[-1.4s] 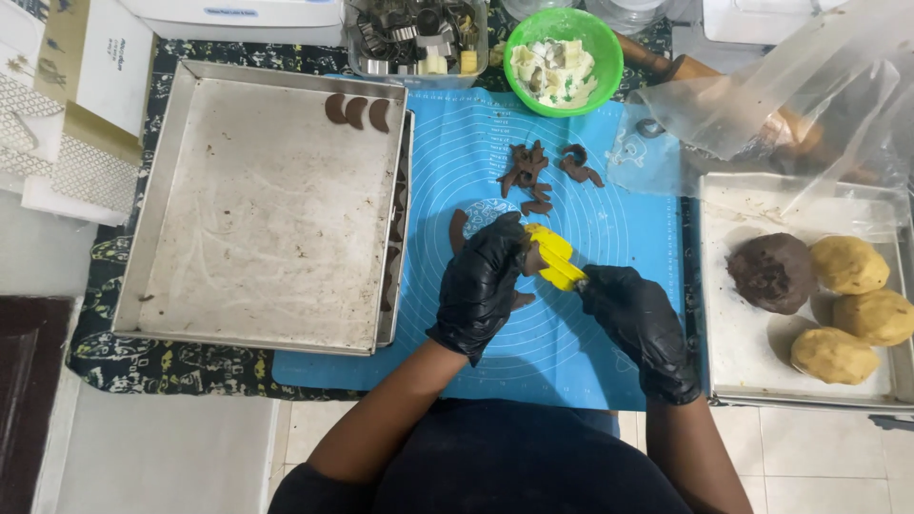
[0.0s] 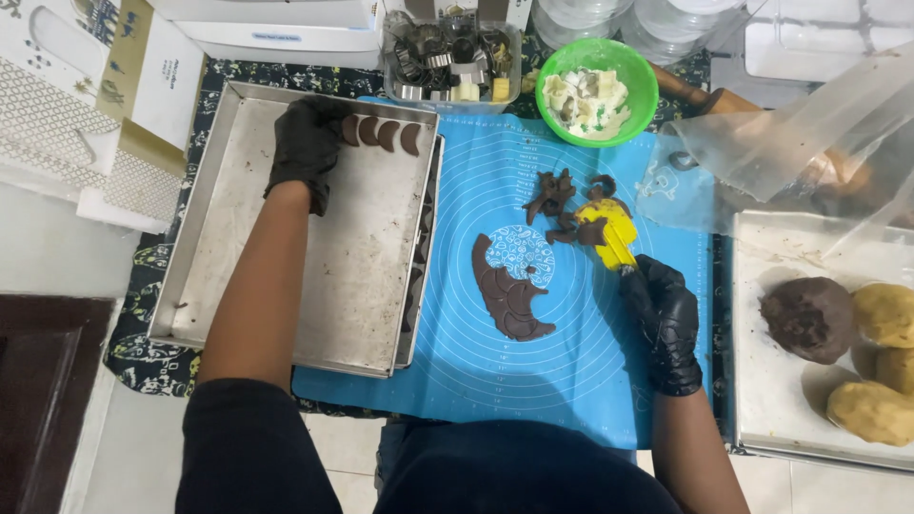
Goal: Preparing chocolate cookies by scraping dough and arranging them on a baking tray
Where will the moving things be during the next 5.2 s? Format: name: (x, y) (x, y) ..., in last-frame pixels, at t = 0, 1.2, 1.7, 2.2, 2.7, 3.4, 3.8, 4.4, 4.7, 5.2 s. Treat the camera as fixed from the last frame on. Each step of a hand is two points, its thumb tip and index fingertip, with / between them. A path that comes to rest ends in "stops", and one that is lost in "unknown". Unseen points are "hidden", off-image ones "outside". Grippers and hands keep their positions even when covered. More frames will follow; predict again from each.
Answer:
yellow plastic spatula: (611, 234) (519, 219) (506, 249) (520, 264) (525, 276) (543, 280) (541, 271) (549, 264) stops
crescent chocolate cookie: hidden hidden hidden hidden hidden (502, 277) (499, 273) (362, 166) (328, 133) (331, 125)
cut chocolate dough piece: (507, 296) (507, 296) (507, 296) (507, 296) (507, 296) (526, 287) (524, 276) (534, 268) stops
left hand: (348, 114)/(344, 104) (467, 272)/(449, 228) (459, 267)/(448, 229) (464, 273)/(447, 233) (464, 273)/(447, 234) (484, 274)/(467, 245) (497, 277)/(494, 252) (359, 175)/(343, 150) (328, 132)/(318, 119) (326, 119)/(321, 112)
right hand: (626, 275)/(643, 277) (556, 258)/(552, 232) (544, 251)/(574, 250) (553, 268)/(565, 255) (558, 290)/(558, 269) (568, 297)/(568, 276) (569, 292)/(565, 264) (578, 283)/(579, 261) (583, 291)/(585, 261) (579, 295)/(584, 262)

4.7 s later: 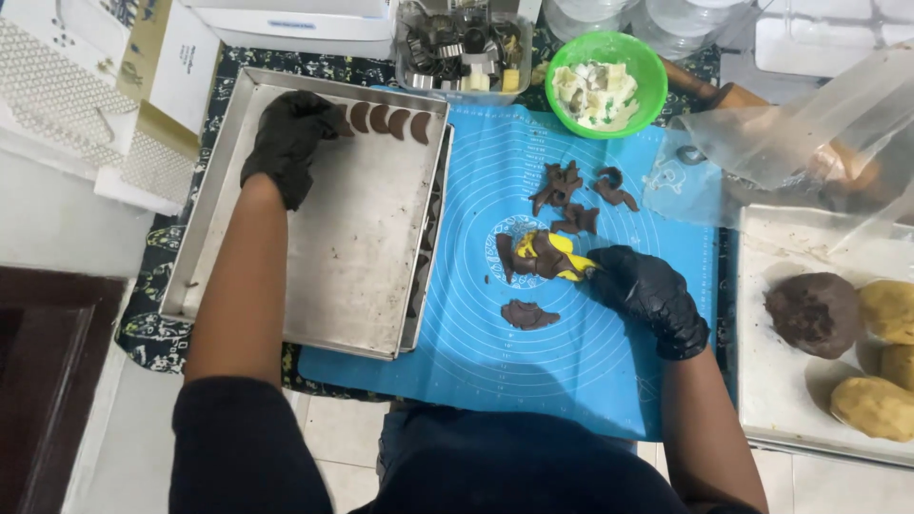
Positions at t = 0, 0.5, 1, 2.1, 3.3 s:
yellow plastic spatula: (557, 256) (558, 256) (563, 241) (552, 224) (591, 202)
cut chocolate dough piece: (541, 257) (544, 258) (550, 242) (538, 232) (523, 248)
left hand: (339, 119)/(330, 107) (337, 108)/(333, 101) (376, 165)/(358, 127) (498, 254)/(500, 233) (517, 246)/(521, 237)
right hand: (589, 282)/(591, 253) (585, 286)/(590, 254) (592, 267)/(594, 247) (571, 252)/(580, 240) (591, 248)/(595, 224)

